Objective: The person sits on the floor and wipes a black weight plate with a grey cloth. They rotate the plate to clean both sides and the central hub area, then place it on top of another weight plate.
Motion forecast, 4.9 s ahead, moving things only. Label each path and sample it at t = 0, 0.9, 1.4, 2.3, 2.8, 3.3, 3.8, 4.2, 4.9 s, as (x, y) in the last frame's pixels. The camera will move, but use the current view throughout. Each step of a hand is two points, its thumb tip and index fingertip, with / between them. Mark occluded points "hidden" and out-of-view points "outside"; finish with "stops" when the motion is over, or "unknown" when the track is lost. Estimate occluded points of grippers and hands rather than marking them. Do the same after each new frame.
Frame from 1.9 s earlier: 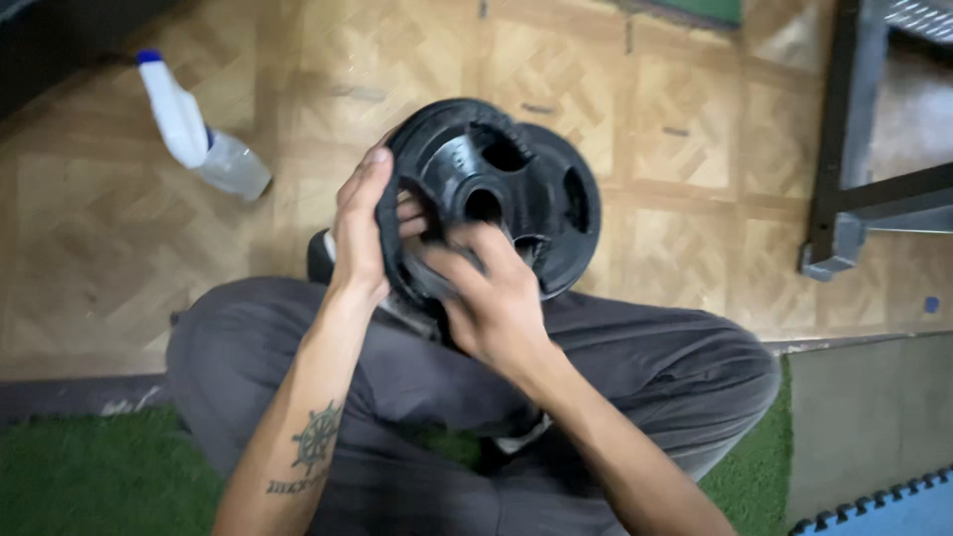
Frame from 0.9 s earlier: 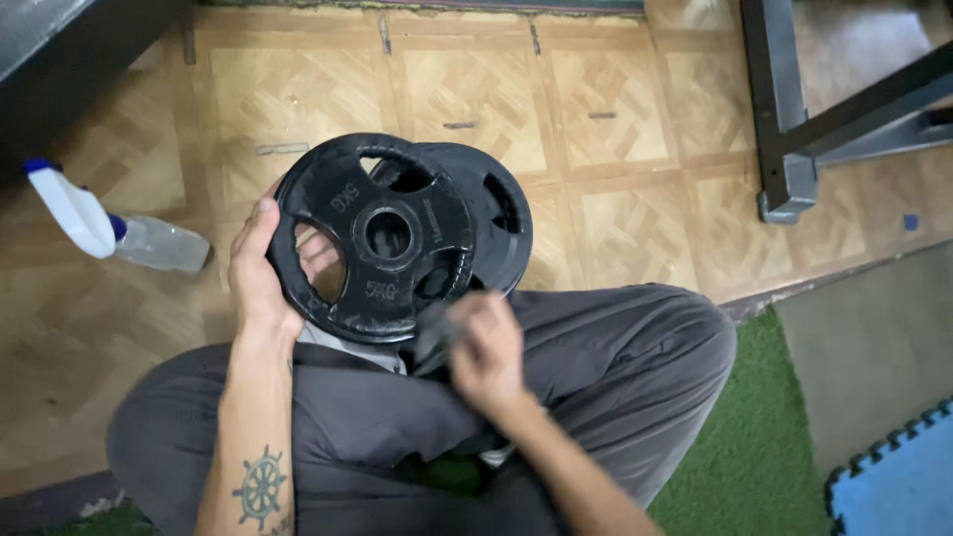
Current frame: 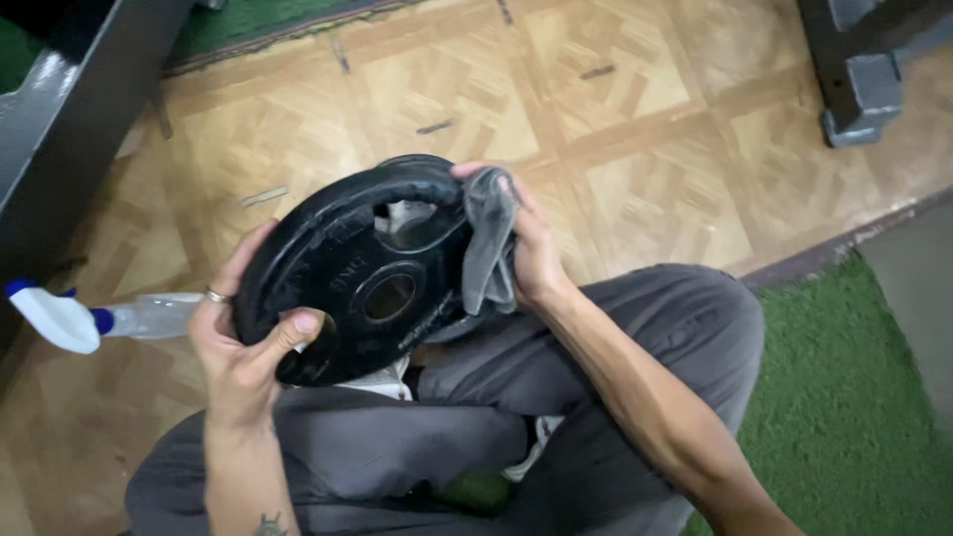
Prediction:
black 5 kg weight plate: (365, 275) (455, 263) (384, 286) (304, 297) (291, 308) (292, 317) (301, 317) (310, 309) (306, 325)
grey cloth: (488, 241) (558, 320) (463, 365) (259, 360) (299, 417) (324, 413) (318, 411) (363, 345) (379, 185)
left hand: (319, 321)/(257, 233) (355, 187)/(381, 202) (250, 246)/(272, 165) (215, 292)/(225, 213) (202, 286)/(212, 237) (194, 297)/(206, 253) (196, 300)/(213, 257) (206, 298)/(222, 249) (205, 314)/(220, 264)
right hand: (493, 195)/(457, 177) (578, 282)/(530, 267) (451, 328)/(430, 297) (278, 428)/(267, 367) (348, 460)/(281, 460) (361, 456)/(328, 457) (327, 472)/(320, 418) (377, 368)/(370, 354) (393, 201)/(402, 187)

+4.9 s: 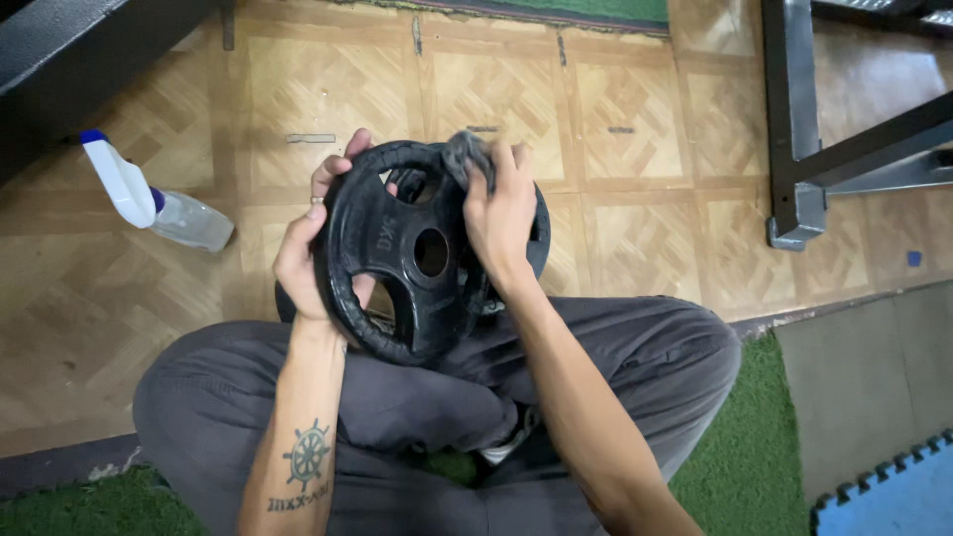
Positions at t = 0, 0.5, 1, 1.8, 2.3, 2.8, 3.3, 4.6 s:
black 5 kg weight plate: (405, 253) (400, 261) (401, 250) (409, 252) (425, 257) (469, 269) (462, 250) (455, 205)
grey cloth: (468, 156) (339, 155) (392, 137) (467, 158) (504, 226) (545, 166) (506, 174) (466, 264)
left hand: (322, 216)/(346, 175) (304, 219)/(327, 192) (312, 205)/(333, 152) (355, 239)/(368, 139) (384, 268)/(401, 148) (453, 350)/(468, 269) (448, 306)/(457, 252) (438, 300)/(419, 209)
right hand: (475, 174)/(486, 165) (343, 188)/(339, 158) (394, 163)/(394, 137) (468, 128)/(463, 150) (530, 204)/(509, 213) (579, 157)/(544, 170) (512, 197)/(483, 166) (479, 253)/(482, 245)

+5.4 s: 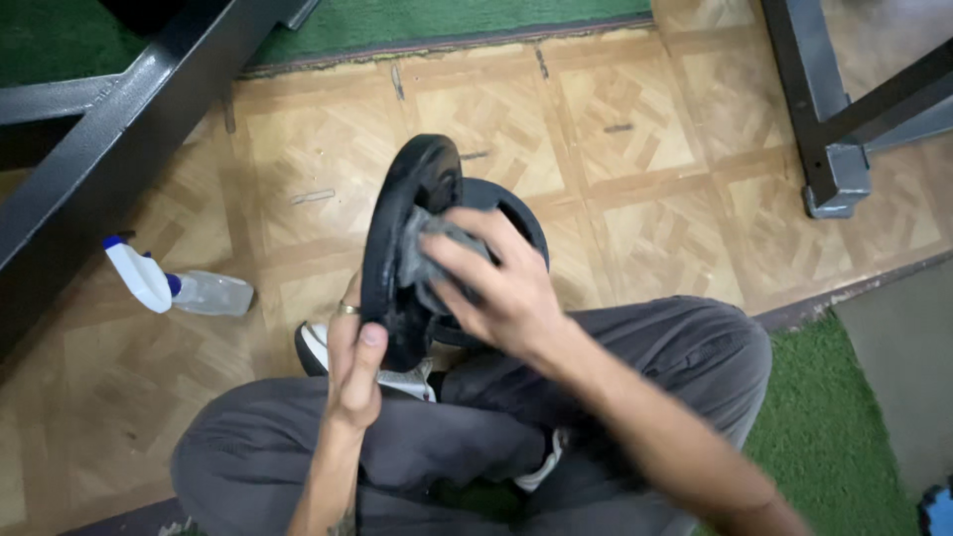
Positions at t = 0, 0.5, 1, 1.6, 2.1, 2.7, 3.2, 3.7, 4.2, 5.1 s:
black 5 kg weight plate: (410, 250) (441, 285) (524, 275) (522, 288) (491, 266) (552, 250) (514, 258) (499, 265) (452, 273) (428, 279)
grey cloth: (432, 261) (439, 379) (501, 348) (476, 287) (496, 351) (405, 363) (435, 369) (442, 387) (508, 233) (535, 256)
left hand: (379, 325)/(390, 245) (407, 342)/(401, 244) (519, 310)/(519, 240) (511, 313)/(506, 250) (484, 246)/(475, 205) (572, 215)/(549, 176) (519, 211)/(499, 176) (498, 226)/(467, 188) (440, 246)/(415, 192) (402, 380)/(342, 334)
right hand: (432, 283)/(418, 253) (430, 395)/(433, 362) (538, 339)/(544, 309) (499, 294)/(501, 266) (520, 338)/(504, 325) (448, 320)/(429, 308) (485, 366)/(453, 381) (469, 389)/(474, 376) (527, 278)/(544, 215) (478, 244)/(468, 234)

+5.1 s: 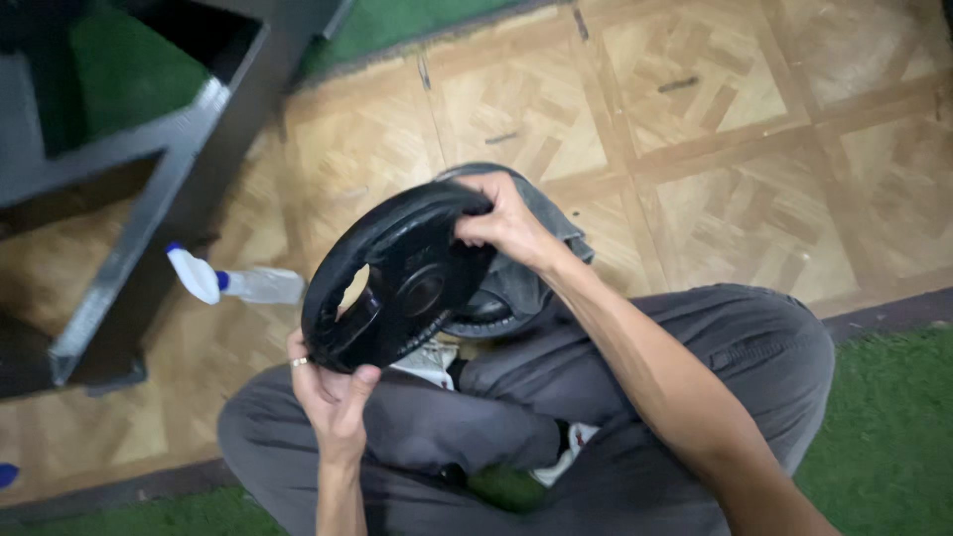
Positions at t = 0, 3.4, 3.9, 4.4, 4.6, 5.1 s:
black 5 kg weight plate: (402, 277) hidden hidden outside stops
grey cloth: (539, 253) (539, 253) (539, 253) (539, 253) (539, 253) (503, 212)
right hand: (456, 239)/(446, 229) (346, 60)/(361, 63) unknown

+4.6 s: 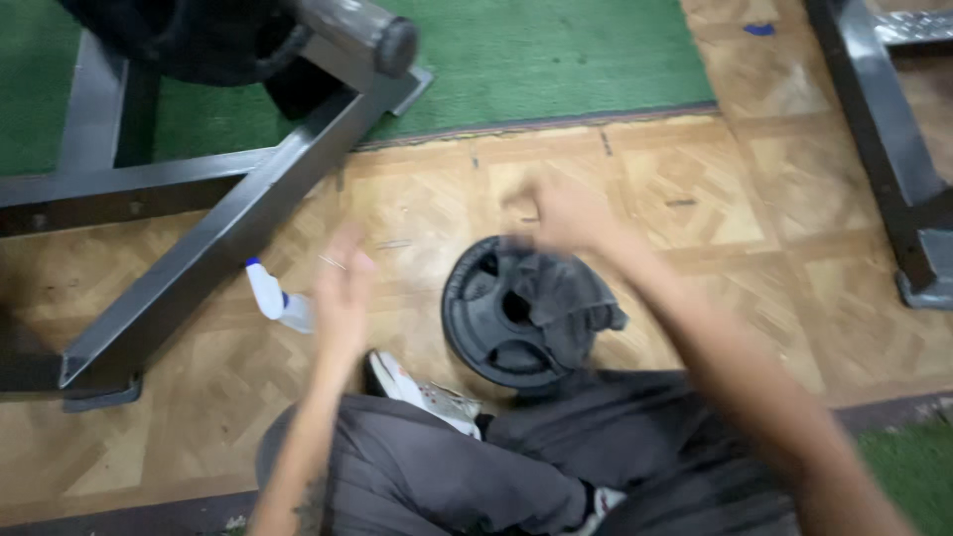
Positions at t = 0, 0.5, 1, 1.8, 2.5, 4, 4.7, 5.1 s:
grey cloth: (569, 301) (575, 265) (530, 289) (466, 272) (537, 355) (522, 308) (561, 288) (556, 312)
left hand: (362, 261)/(356, 242) (450, 312)/(440, 280) (447, 318)/(439, 288) (431, 337)/(430, 334) (409, 335)/(408, 322) (491, 295)/(496, 267) (444, 267)/(464, 258) (545, 348)/(536, 269)
right hand: (511, 245)/(512, 215) (579, 281)/(595, 190) (533, 341)/(504, 327) (439, 315)/(415, 314) (540, 420)/(514, 406) (614, 304)/(608, 286) (718, 219)/(733, 194) (613, 294)/(601, 288)

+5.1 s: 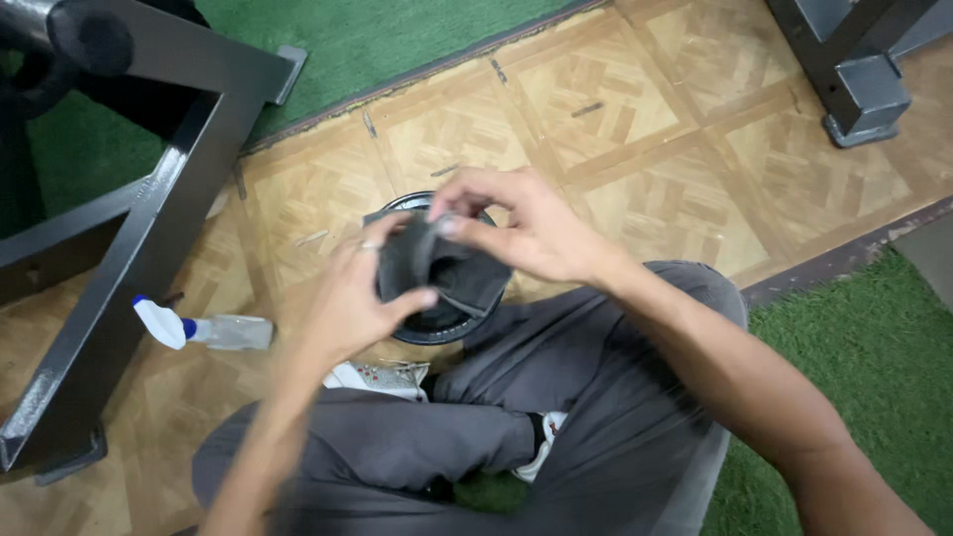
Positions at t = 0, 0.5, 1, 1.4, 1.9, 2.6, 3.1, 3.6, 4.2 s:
grey cloth: (439, 265) (401, 170) (428, 276) (425, 236) (431, 285) (391, 235) (417, 273) (456, 282) (393, 248)
left hand: (437, 304)/(413, 226) (176, 194)/(171, 179) (89, 372)/(160, 336) (290, 216)/(298, 207) (341, 338)/(342, 334) (315, 248)/(311, 249) (413, 291)/(407, 265) (380, 278)/(375, 241) (364, 291)/(351, 256)
right hand: (442, 234)/(433, 231) outside (901, 73)/(890, 38) (506, 102)/(507, 94) (561, 267)/(533, 254) (501, 176)/(504, 153) (442, 267)/(424, 166) (486, 253)/(475, 215) (397, 223)/(393, 190)

